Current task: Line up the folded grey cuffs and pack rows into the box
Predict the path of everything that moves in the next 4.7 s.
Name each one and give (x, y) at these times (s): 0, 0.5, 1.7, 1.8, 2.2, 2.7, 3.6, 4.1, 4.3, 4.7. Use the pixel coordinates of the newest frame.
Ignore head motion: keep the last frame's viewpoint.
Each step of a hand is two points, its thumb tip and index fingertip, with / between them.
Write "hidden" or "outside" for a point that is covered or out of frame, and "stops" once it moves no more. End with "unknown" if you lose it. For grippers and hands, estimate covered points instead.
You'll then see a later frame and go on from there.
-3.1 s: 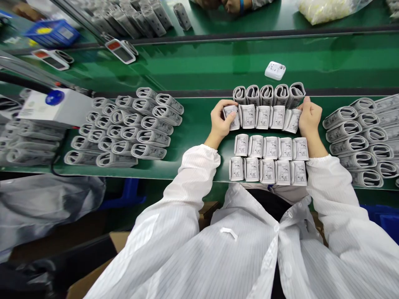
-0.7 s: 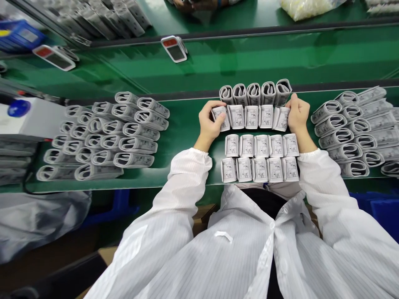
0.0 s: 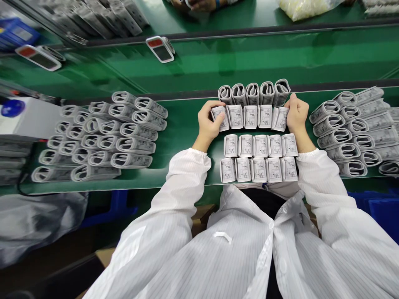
row of five folded grey cuffs: (251, 117) (251, 117) (252, 114) (255, 108) stops
row of five folded grey cuffs: (260, 146) (260, 146) (260, 146) (260, 146) (260, 146) (259, 137) stops
left hand: (224, 113)/(223, 106) (228, 115)/(225, 106) (232, 118)/(228, 109) (235, 119)/(229, 111) (234, 136)/(230, 138) (226, 121)/(226, 129) (219, 122)/(225, 129) stops
right hand: (294, 91)/(286, 111) (297, 88)/(284, 109) (298, 91)/(290, 108) (300, 94)/(293, 109) (294, 120)/(297, 130) (288, 120)/(294, 132) (301, 112)/(295, 126) stops

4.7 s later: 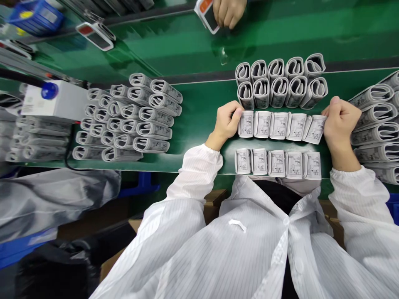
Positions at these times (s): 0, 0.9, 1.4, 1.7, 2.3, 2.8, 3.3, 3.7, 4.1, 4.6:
right hand: (332, 99)/(323, 118) (333, 93)/(323, 119) (333, 93)/(323, 119) (333, 93)/(323, 118) (331, 93)/(322, 117) (333, 93)/(322, 117) (333, 93)/(322, 119) (332, 93)/(322, 119) (327, 92)/(322, 116) (331, 93)/(321, 118)

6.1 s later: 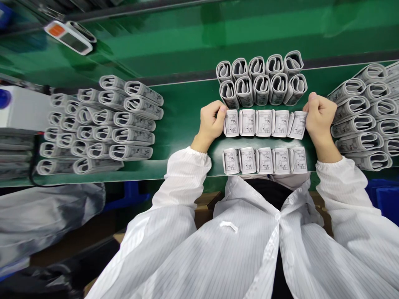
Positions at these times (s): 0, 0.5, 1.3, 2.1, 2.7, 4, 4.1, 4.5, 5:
row of five folded grey cuffs: (264, 123) (264, 122) (263, 123) (263, 122) (262, 122) (263, 123) (263, 123) (263, 122) (261, 85)
left hand: (224, 107)/(225, 115) (224, 107)/(225, 115) (230, 111)/(224, 115) (224, 108)/(223, 114) (224, 108)/(222, 110) (225, 110)/(218, 111) (225, 110)/(218, 110) (224, 110)/(219, 111) (224, 114)/(213, 110)
right hand: (312, 88)/(304, 111) (313, 90)/(305, 113) (316, 92)/(305, 114) (318, 91)/(302, 113) (323, 92)/(300, 111) (326, 93)/(306, 114) (326, 93)/(307, 114) (326, 96)/(306, 114) (324, 100)/(313, 110)

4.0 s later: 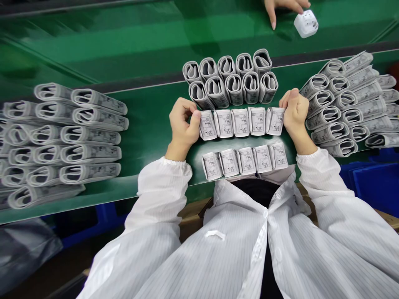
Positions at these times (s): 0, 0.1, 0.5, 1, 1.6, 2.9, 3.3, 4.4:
row of five folded grey cuffs: (241, 122) (241, 122) (241, 122) (233, 84) stops
row of five folded grey cuffs: (246, 160) (246, 160) (246, 160) (246, 160) (248, 156) (247, 148) stops
left hand: (198, 112)/(192, 114) (197, 112)/(192, 114) (198, 112)/(193, 114) (197, 117)/(186, 113) (220, 162)/(206, 153) (206, 151)/(211, 146) (205, 150)/(211, 146) (202, 148)/(209, 147)
right hand: (295, 88)/(282, 110) (295, 88)/(283, 110) (295, 91)/(282, 110) (294, 95)/(287, 106) (270, 136)/(283, 142) (280, 126)/(286, 135) stops

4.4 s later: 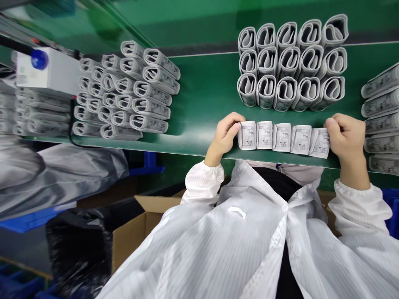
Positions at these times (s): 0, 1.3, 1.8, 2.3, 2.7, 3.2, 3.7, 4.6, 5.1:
right hand: (324, 122)/(328, 134) (339, 120)/(336, 135) (339, 119)/(335, 135) (337, 119)/(335, 134) (337, 119)/(333, 134) stops

